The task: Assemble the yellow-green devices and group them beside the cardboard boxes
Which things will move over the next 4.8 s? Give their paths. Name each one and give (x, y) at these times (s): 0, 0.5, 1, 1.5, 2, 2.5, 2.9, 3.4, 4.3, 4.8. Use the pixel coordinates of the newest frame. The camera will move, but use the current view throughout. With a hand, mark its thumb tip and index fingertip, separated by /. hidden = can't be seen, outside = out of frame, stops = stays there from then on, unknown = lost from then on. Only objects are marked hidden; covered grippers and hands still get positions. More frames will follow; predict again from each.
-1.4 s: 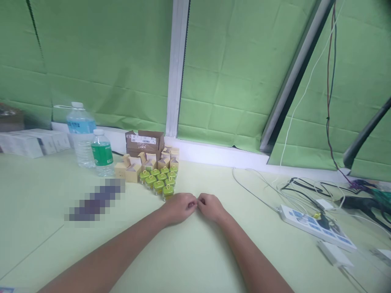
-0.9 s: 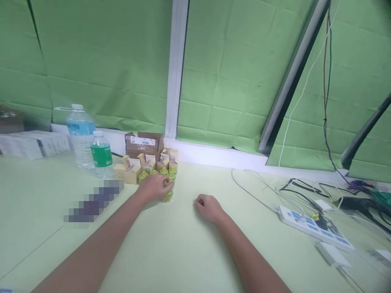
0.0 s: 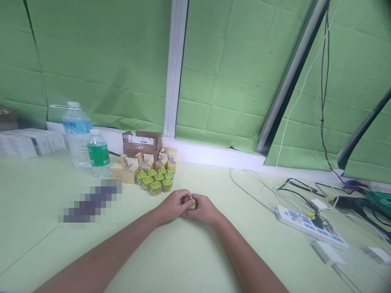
yellow-green device cap: (192, 205) (192, 204) (184, 189) (189, 191) (185, 198) (186, 196) (187, 195) (187, 194) (179, 190) (183, 192)
clear plastic device base: (191, 209) (191, 208) (203, 193) hidden hidden hidden hidden hidden (206, 192) hidden
white device insert: hidden hidden (189, 189) (193, 192) (191, 194) (190, 196) (191, 195) (193, 192) (193, 203) (192, 205)
left hand: (194, 201)/(191, 204) (194, 198)/(193, 201) (184, 184)/(183, 186) (187, 187)/(188, 186) (185, 203)/(195, 197) (184, 199)/(195, 197) (187, 196)/(196, 190) (191, 199)/(194, 185) (187, 187)/(186, 190) (189, 190)/(190, 191)
right hand: (184, 215)/(185, 205) (185, 215)/(187, 203) (199, 193)/(205, 183) (190, 195)/(192, 191) (192, 203)/(188, 199) (192, 203)/(188, 196) (192, 200)/(190, 192) (193, 194)/(194, 191) (194, 207)/(195, 204) (188, 201)/(184, 197)

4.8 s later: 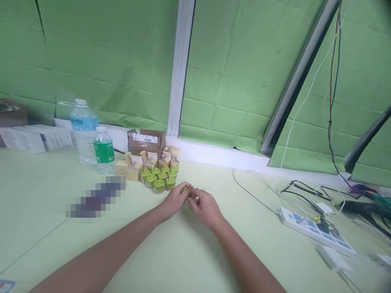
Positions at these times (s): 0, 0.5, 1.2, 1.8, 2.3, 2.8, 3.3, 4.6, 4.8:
yellow-green device cap: (186, 190) (197, 189) (195, 192) (196, 193) (196, 194) (193, 194) (189, 192) (180, 198) (180, 198)
small gold pin: hidden hidden hidden hidden hidden hidden (198, 189) (204, 207) (204, 207)
left hand: (192, 189)/(194, 190) (192, 186)/(193, 189) (193, 188)/(193, 192) (194, 191)/(193, 192) (192, 193)/(195, 198) (194, 203)/(201, 187) (193, 198)/(195, 188) (174, 172)/(162, 179) (174, 175)/(164, 182)
right hand: (191, 200)/(187, 196) (198, 190)/(197, 196) (196, 195)/(196, 199) (197, 195)/(197, 199) (198, 196)/(197, 199) (195, 196)/(194, 199) (200, 192)/(201, 195) (228, 186)/(234, 188) (223, 188)/(230, 191)

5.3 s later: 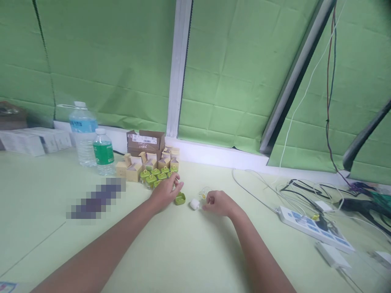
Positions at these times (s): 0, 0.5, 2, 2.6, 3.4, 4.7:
yellow-green device cap: (180, 199) (179, 195) (189, 200) (187, 197) (192, 198) (191, 196)
small gold pin: (204, 207) (204, 197) hidden (190, 195) hidden hidden
left hand: (182, 183)/(180, 183) (186, 195)/(181, 196) (190, 204)/(194, 202) (191, 200)/(195, 194) (195, 205)/(200, 193) (199, 202)/(198, 196)
right hand: (206, 208)/(210, 206) (210, 198)/(209, 199) (196, 202)/(192, 205) (194, 198)/(188, 198) (192, 198)/(192, 194) (193, 193)/(195, 196)

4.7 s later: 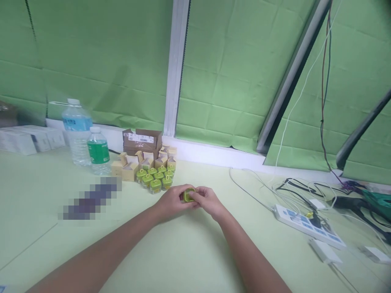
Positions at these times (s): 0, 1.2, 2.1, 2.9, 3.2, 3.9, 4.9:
yellow-green device cap: (188, 195) (185, 193) (183, 194) (184, 197) (185, 193) (192, 188) (207, 186)
white device insert: hidden (191, 191) (189, 192) (189, 195) (190, 192) (187, 190) (204, 190)
left hand: (197, 202)/(195, 196) (187, 195)/(190, 186) (188, 198)/(191, 191) (189, 200)/(192, 196) (192, 197)/(194, 188) (192, 196)/(193, 185) (192, 198)/(193, 189)
right hand: (191, 192)/(192, 196) (189, 193)/(193, 190) (188, 195)/(188, 190) (188, 197)/(190, 195) (188, 194)/(194, 186) (190, 190)/(193, 190) (211, 183)/(209, 185)

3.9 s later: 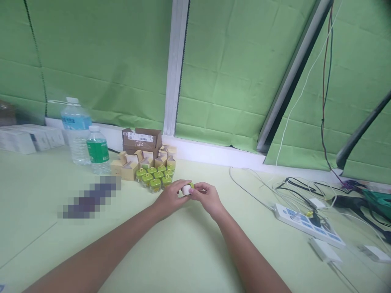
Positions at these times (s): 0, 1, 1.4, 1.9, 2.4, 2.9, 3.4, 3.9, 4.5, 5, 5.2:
yellow-green device cap: (191, 187) (206, 185) (202, 192) (196, 195) (187, 197) (185, 197) (208, 186) (224, 188) (243, 190) stops
clear plastic device base: hidden (202, 192) (201, 196) (196, 200) (187, 202) (184, 202) (207, 190) (222, 192) (242, 193) stops
white device insert: (186, 190) (204, 189) hidden hidden hidden hidden hidden hidden hidden hidden hidden
yellow-green device cap: (166, 180) (166, 180) (166, 180) (166, 180) (166, 180) (168, 179) (169, 179) (170, 182) (186, 183) (185, 184) (187, 187)
clear plastic device base: (167, 186) (167, 186) (167, 186) (167, 186) (167, 186) hidden hidden hidden (193, 195) hidden hidden
yellow-green device with clear base: (155, 185) (155, 185) (155, 185) (155, 185) (155, 185) hidden hidden hidden hidden hidden (163, 187)
left hand: (191, 195)/(193, 184) (192, 197)/(192, 188) (193, 199)/(194, 190) (192, 201)/(194, 190) (192, 203)/(194, 193) (170, 179)/(171, 175) (168, 179)/(169, 179) (170, 179)/(171, 181) (182, 179)/(182, 181) (183, 179)/(181, 182) (186, 183)/(183, 185)
right hand: (190, 190)/(192, 189) (210, 182)/(209, 184) (206, 187)/(205, 189) (197, 191)/(197, 193) (191, 195)/(189, 194) (187, 196)/(187, 195) (211, 182)/(209, 185) (230, 180)/(235, 175) (190, 198)/(193, 187) (192, 187)/(193, 182) (189, 189)/(191, 184)

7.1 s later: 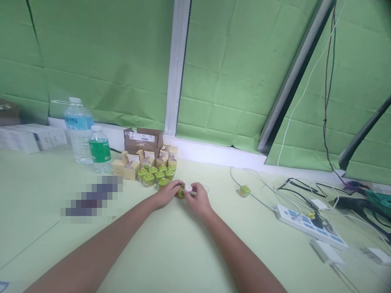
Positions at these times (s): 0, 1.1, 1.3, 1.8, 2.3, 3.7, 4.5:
yellow-green device cap: (181, 193) (188, 197) (190, 190) (196, 189) (195, 190) (184, 197) (183, 197)
white device insert: (188, 188) hidden hidden hidden hidden (200, 199) (200, 199)
small gold pin: hidden hidden (197, 190) (202, 190) hidden (209, 201) (209, 201)
left hand: (182, 187)/(187, 186) (190, 190)/(194, 190) (188, 184)/(191, 184) (191, 189)/(192, 188) (192, 191)/(194, 191) (188, 203)/(189, 190) (185, 187)/(183, 185)
right hand: (185, 192)/(189, 189) (188, 197)/(185, 194) (190, 191)/(189, 190) (192, 189)/(193, 190) (192, 190)/(192, 193) (214, 199)/(216, 199) (215, 196)/(216, 197)

